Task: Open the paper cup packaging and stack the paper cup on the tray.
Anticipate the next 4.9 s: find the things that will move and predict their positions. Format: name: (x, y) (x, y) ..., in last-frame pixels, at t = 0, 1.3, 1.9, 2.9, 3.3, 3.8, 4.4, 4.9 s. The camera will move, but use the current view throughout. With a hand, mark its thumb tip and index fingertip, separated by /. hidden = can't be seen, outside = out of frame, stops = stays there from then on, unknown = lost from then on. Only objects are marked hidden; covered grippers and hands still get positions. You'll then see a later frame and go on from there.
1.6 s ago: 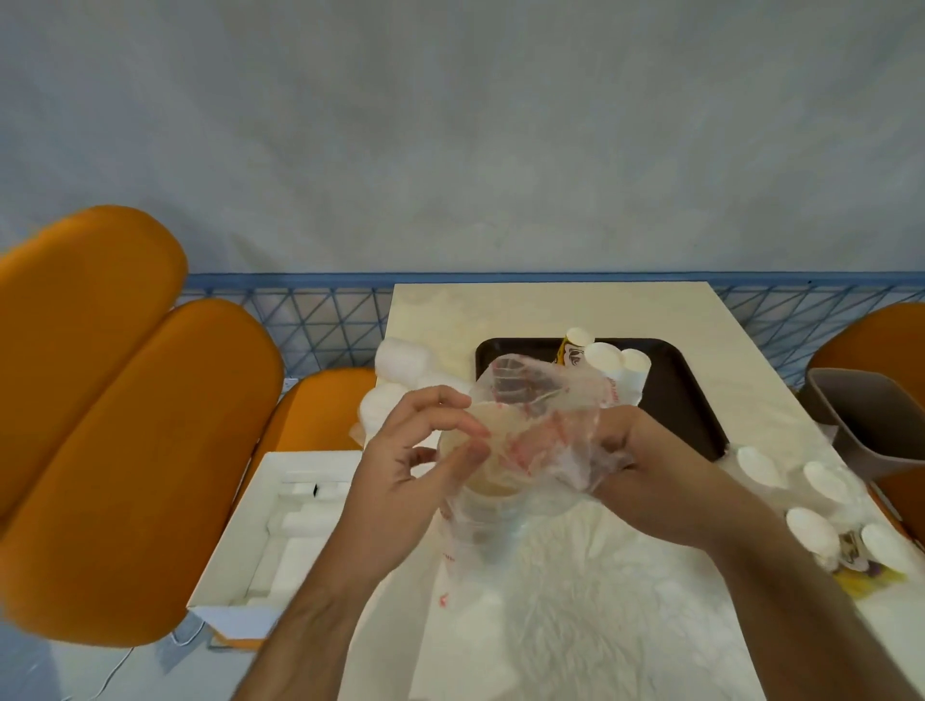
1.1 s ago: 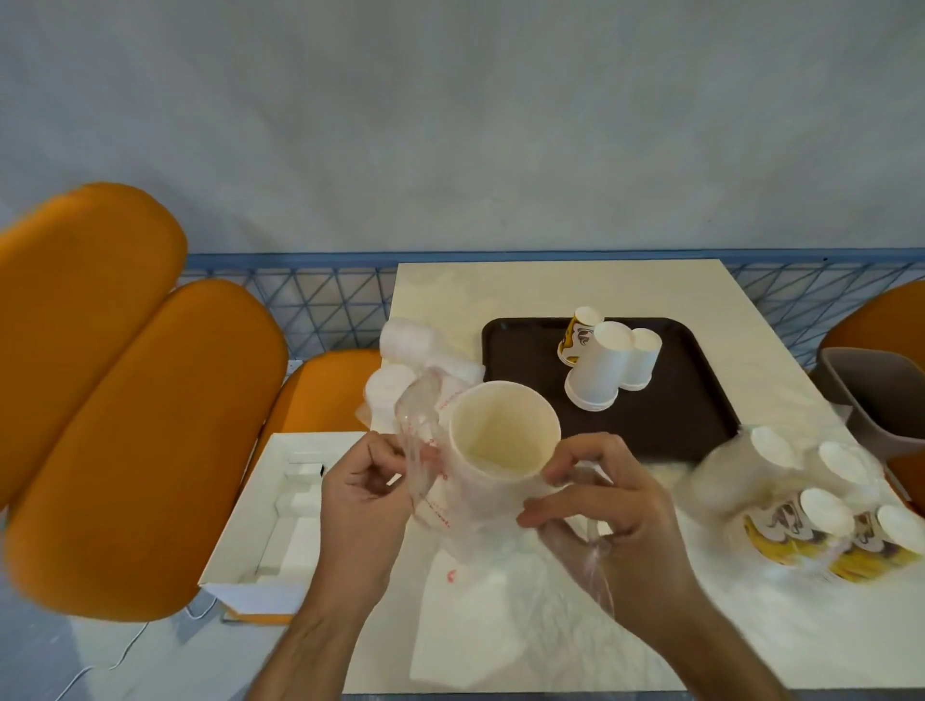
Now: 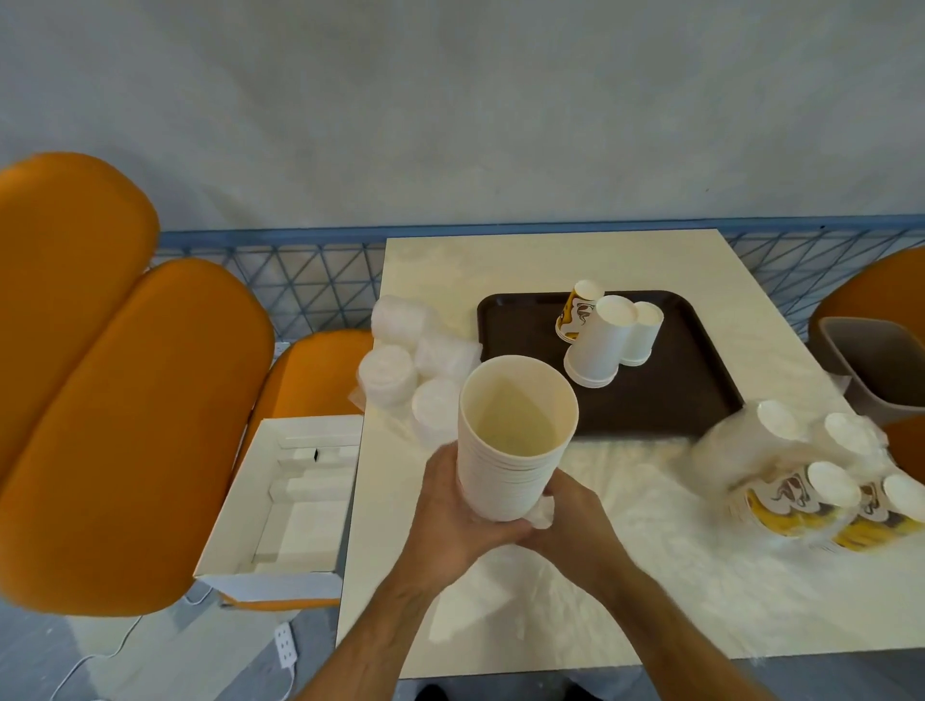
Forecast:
stack of white paper cups: (513, 438) (497, 458) (503, 443) (503, 443) (502, 446) (504, 445) (497, 472) (503, 475)
white paper cup: hidden (500, 412) (632, 343) (668, 342) (640, 302) (605, 357) (631, 337) hidden
white paper cup: hidden hidden hidden hidden hidden hidden (527, 421) (609, 343)
left hand: (543, 523)/(485, 439) (537, 518)/(489, 434) (532, 519)/(490, 442) (543, 522)/(486, 441) (543, 520)/(491, 443) (544, 518)/(487, 441) (540, 515)/(495, 459) (539, 518)/(486, 437)
right hand: (487, 523)/(505, 467) (490, 469)/(495, 360) (620, 377)/(644, 189) (701, 324)/(701, 303) (634, 302)/(670, 246) (600, 346)/(615, 315) (511, 485)/(508, 346) (595, 406)/(610, 251)

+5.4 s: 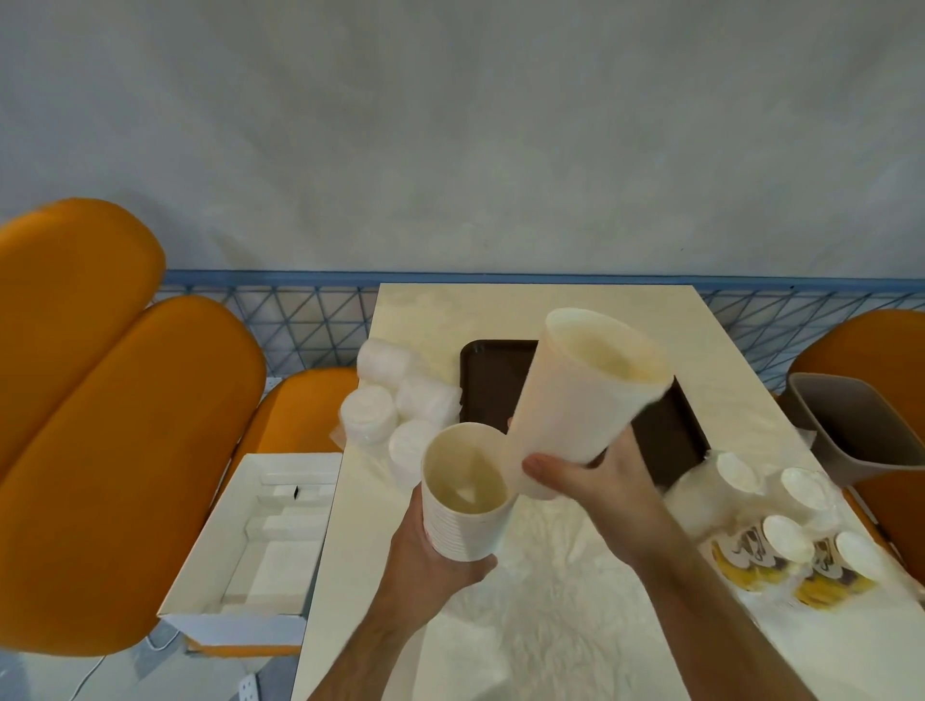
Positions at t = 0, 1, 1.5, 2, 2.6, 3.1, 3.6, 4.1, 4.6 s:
stack of white paper cups: (468, 491) (470, 492) (470, 492) (464, 505) (458, 530) (461, 502) (469, 498) stops
white paper cup: (581, 402) (606, 361) (573, 399) (576, 388) (576, 388) (576, 388) (576, 388) (576, 388) hidden
white paper cup: hidden hidden hidden (470, 464) (471, 451) (553, 417) (569, 377) (637, 401) (597, 358)
right hand: (513, 463)/(549, 377) (620, 372)/(621, 310) (581, 398)/(583, 350) (457, 538)/(452, 417) (450, 511)/(461, 395) (511, 476)/(560, 346) (560, 393)/(586, 345) (646, 395)/(661, 367) (592, 332)/(626, 300)

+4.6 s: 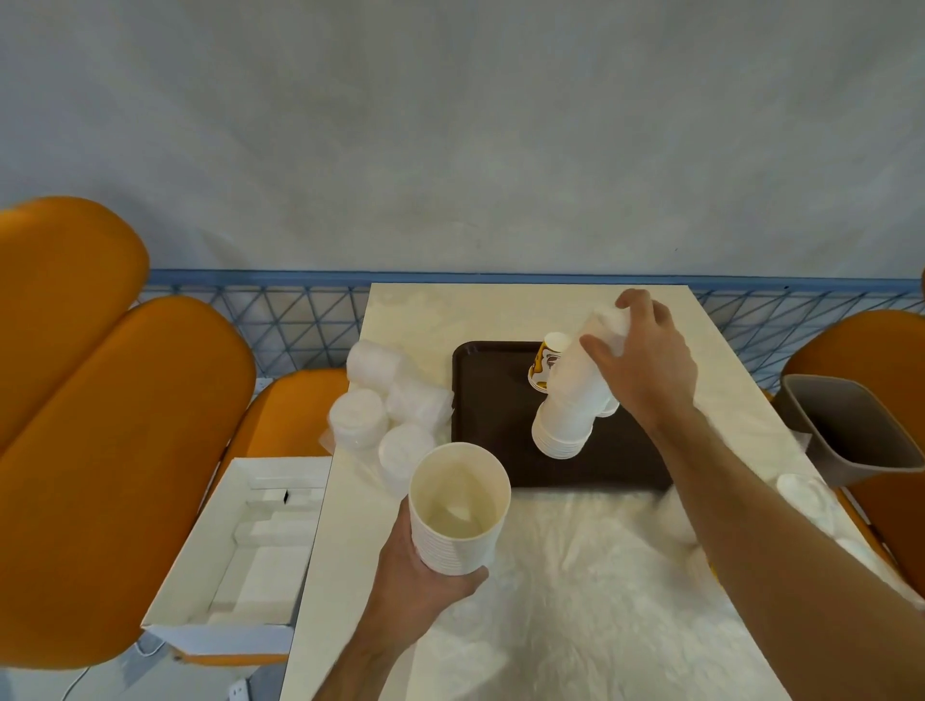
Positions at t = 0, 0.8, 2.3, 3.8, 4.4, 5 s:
stack of white paper cups: (458, 509) (455, 508) (451, 530) (457, 514) stops
white paper cup: (590, 364) (571, 402) (571, 402) (571, 402) hidden hidden
white paper cup: hidden hidden (494, 428) (631, 370) (571, 397) (571, 388)
right hand: (585, 336)/(620, 303) (454, 507)/(472, 412) (495, 467)/(529, 347) (632, 397)/(673, 345) (607, 401)/(561, 371) (455, 509)/(458, 426)

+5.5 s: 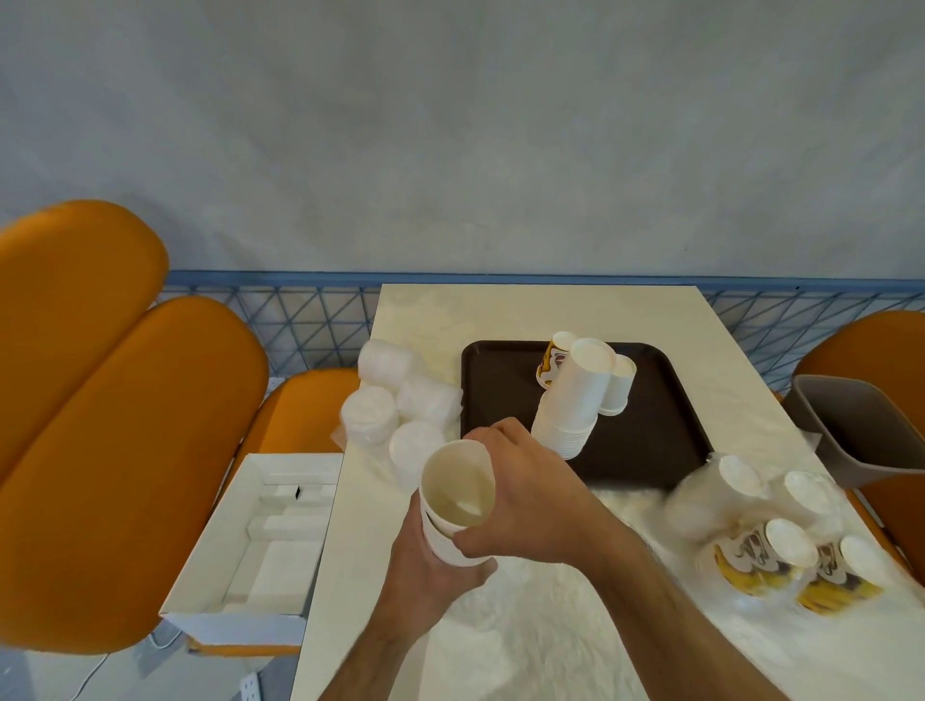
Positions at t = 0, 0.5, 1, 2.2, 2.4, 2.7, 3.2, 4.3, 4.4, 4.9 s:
stack of white paper cups: (452, 532) (464, 511) (462, 511) (463, 512) (463, 511) (464, 512) (463, 512) (455, 547) (455, 534) (455, 522)
white paper cup: (458, 489) (534, 443) (563, 449) (646, 398) (614, 366) (588, 354) (572, 382) (591, 371) stops
white paper cup: hidden hidden hidden hidden hidden hidden hidden (497, 469) (527, 448) (543, 460)
right hand: (450, 541)/(459, 443) (498, 483)/(549, 349) (519, 474)/(576, 374) (651, 414)/(673, 369) (624, 378)/(653, 327) (584, 341)/(609, 307) (570, 400)/(574, 354) (468, 518)/(498, 410) (491, 502)/(529, 388) (484, 532)/(499, 460)

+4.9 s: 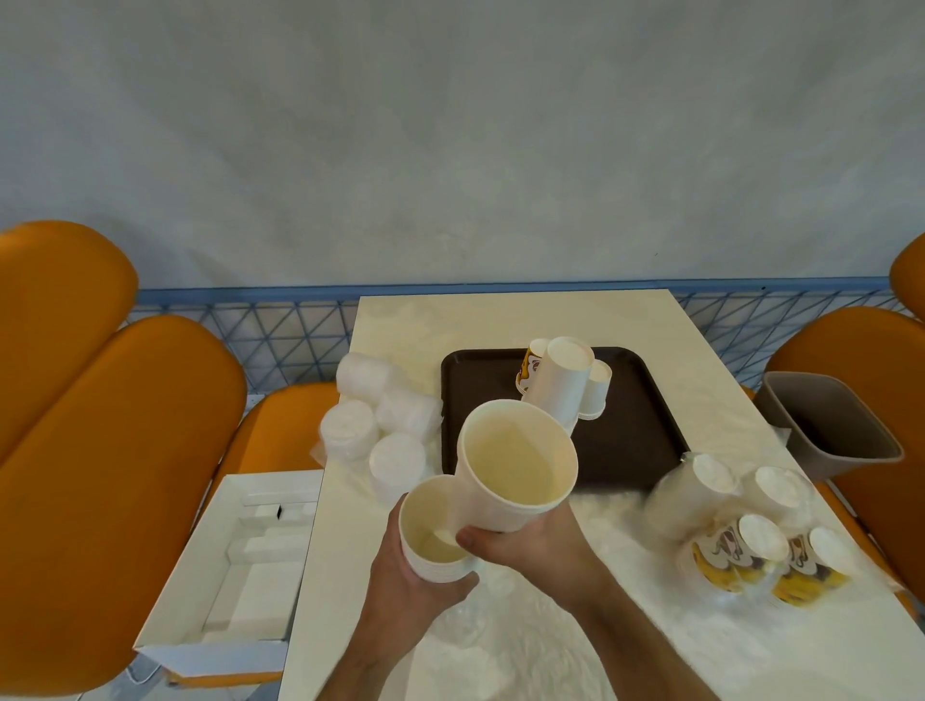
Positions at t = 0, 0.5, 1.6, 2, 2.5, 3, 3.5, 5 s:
stack of white paper cups: (435, 535) (443, 529) (445, 529) (444, 529) (445, 528) (431, 537) (434, 562) (444, 534)
white paper cup: (510, 470) (584, 421) (572, 338) (549, 375) (551, 368) stops
white paper cup: hidden hidden hidden hidden hidden (431, 520) (448, 490) (609, 409)
left hand: (481, 586)/(432, 502) (480, 588)/(430, 503) (482, 587)/(428, 500) (483, 587)/(432, 505) (483, 587)/(431, 505) (499, 567)/(432, 504) (480, 579)/(431, 502) (483, 584)/(434, 502)
right hand: (462, 544)/(475, 471) (560, 428)/(596, 379) (582, 331)/(608, 277) (585, 366)/(569, 337) (544, 403)/(538, 369) (419, 570)/(435, 450) (432, 530)/(450, 436) (633, 404)/(626, 372)

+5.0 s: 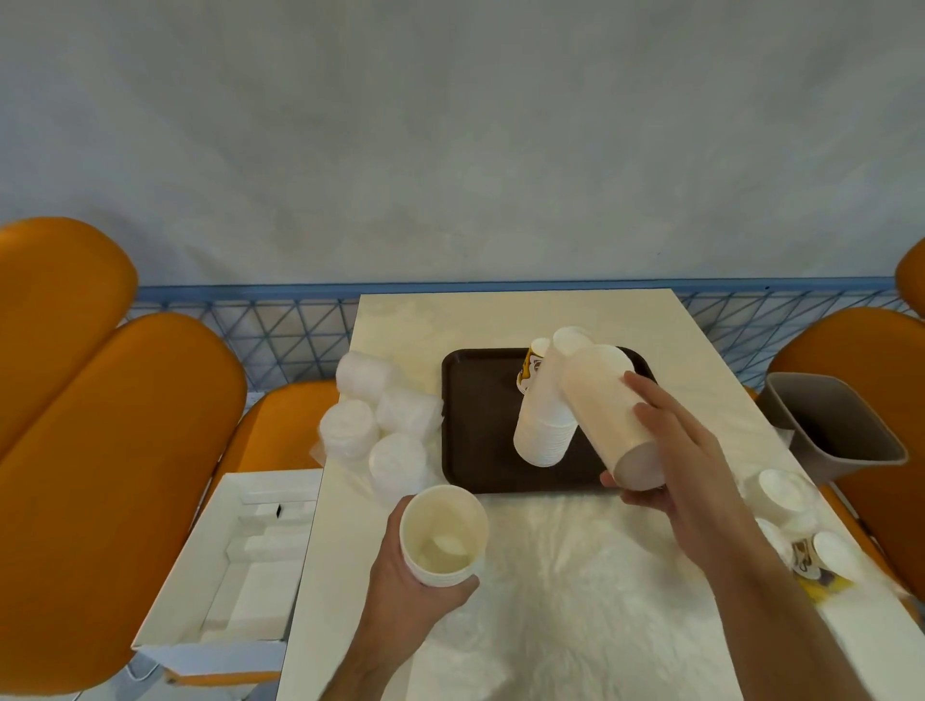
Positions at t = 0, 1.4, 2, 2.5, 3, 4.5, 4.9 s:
stack of white paper cups: (444, 536) (442, 536) (428, 542) (424, 562) (419, 558) (444, 541) (444, 540)
white paper cup: (611, 413) (561, 366) stops
white paper cup: hidden hidden (432, 528) (450, 488) (461, 502) (596, 403) (612, 370)
right hand: (636, 407)/(629, 375) (530, 422)/(536, 382) (408, 574)/(436, 471) (421, 548)/(446, 428) (432, 564)/(459, 429) (631, 395)/(618, 370) (589, 417)/(623, 343)

